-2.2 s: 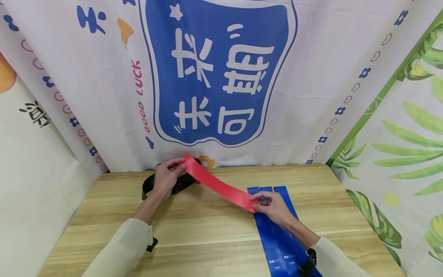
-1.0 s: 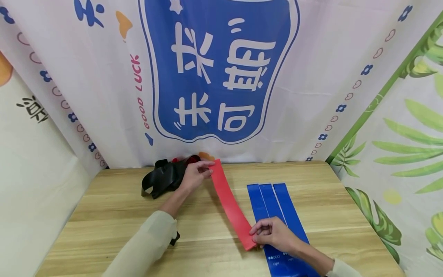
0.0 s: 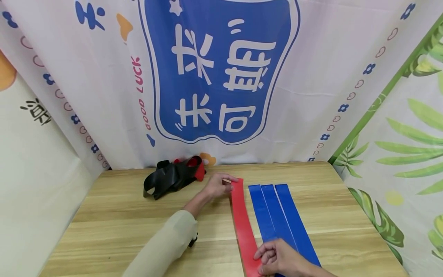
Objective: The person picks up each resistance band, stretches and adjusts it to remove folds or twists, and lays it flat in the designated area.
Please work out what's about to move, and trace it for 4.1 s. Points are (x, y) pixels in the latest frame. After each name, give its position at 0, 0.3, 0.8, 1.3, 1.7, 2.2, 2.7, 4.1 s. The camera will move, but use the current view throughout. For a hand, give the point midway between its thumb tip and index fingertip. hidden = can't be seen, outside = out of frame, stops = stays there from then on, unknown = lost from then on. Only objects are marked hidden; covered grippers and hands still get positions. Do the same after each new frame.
red resistance band: (242, 226) (244, 229) (248, 229) (248, 230) (246, 229) (246, 230) (249, 240) (249, 240)
left hand: (229, 185) (232, 187) (234, 188) (234, 189) (234, 190) (232, 189) (227, 184) (195, 169)
right hand: (250, 263) (252, 267) (255, 269) (255, 270) (255, 269) (249, 261) (242, 243) (213, 195)

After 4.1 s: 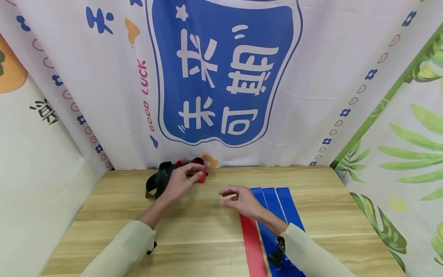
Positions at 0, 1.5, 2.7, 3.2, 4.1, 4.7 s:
black resistance band: (161, 180) (172, 179) (172, 181) (172, 185) (175, 188) (179, 189)
red resistance band: (202, 174) (201, 173) (198, 171) (193, 166) stops
left hand: (197, 171) (157, 165) (161, 170) (162, 173) (162, 176) (160, 176)
right hand: (214, 197) (190, 175) (186, 178) (183, 186) (181, 193) (186, 193)

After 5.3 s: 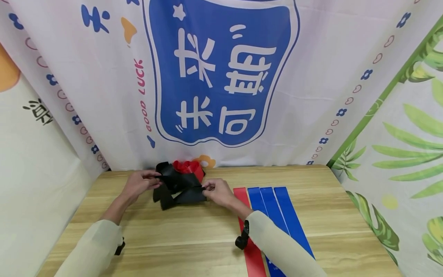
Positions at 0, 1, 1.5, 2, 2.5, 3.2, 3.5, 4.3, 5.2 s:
black resistance band: (182, 191) (191, 181) (194, 182) (196, 182) (199, 181) (201, 178) (203, 178) (206, 184) (207, 185)
left hand: (154, 177) (154, 176) (160, 177) (163, 172) (165, 172) (163, 171) (161, 176) (171, 176) (164, 177)
right hand: (196, 190) (222, 179) (226, 178) (226, 178) (228, 177) (232, 179) (236, 179) stops

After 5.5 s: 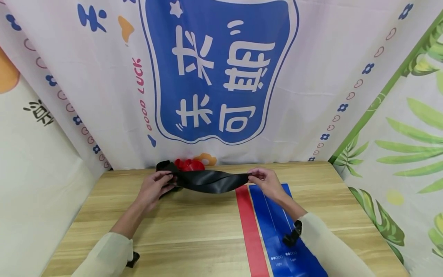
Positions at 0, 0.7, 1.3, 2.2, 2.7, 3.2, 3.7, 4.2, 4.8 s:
black resistance band: (210, 182) (212, 186) (215, 182) (215, 184) (216, 188) (216, 191) (217, 198) (217, 204) (221, 204)
left hand: (167, 174) (172, 176) (172, 174) (172, 171) (175, 171) (176, 170) (180, 169) (184, 171) (187, 173)
right hand: (242, 176) (246, 179) (249, 179) (249, 188) (249, 192) (246, 203) (243, 214) (243, 221) (243, 226)

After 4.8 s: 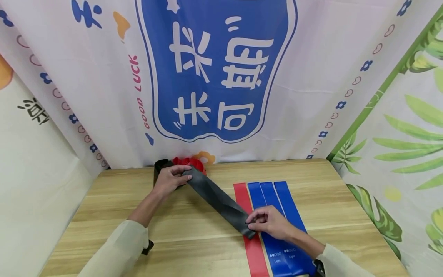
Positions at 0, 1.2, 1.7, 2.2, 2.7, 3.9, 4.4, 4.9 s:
black resistance band: (220, 202) (221, 215) (225, 221) (228, 225) stops
left hand: (186, 172) (204, 171) (212, 176) (219, 181) (218, 185) (208, 177) (195, 172) (180, 164)
right hand: (241, 224) (228, 249) (227, 255) (227, 259) (228, 263) (221, 227) (216, 202) (210, 185)

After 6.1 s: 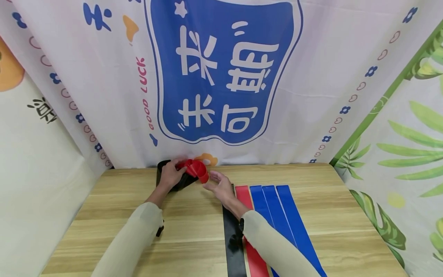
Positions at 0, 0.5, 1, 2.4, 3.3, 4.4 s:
left hand: (180, 163) (182, 166) (184, 167) (186, 166) (188, 163) (190, 157)
right hand: (200, 177) (198, 175) (198, 177) (210, 168) (204, 168) (204, 168)

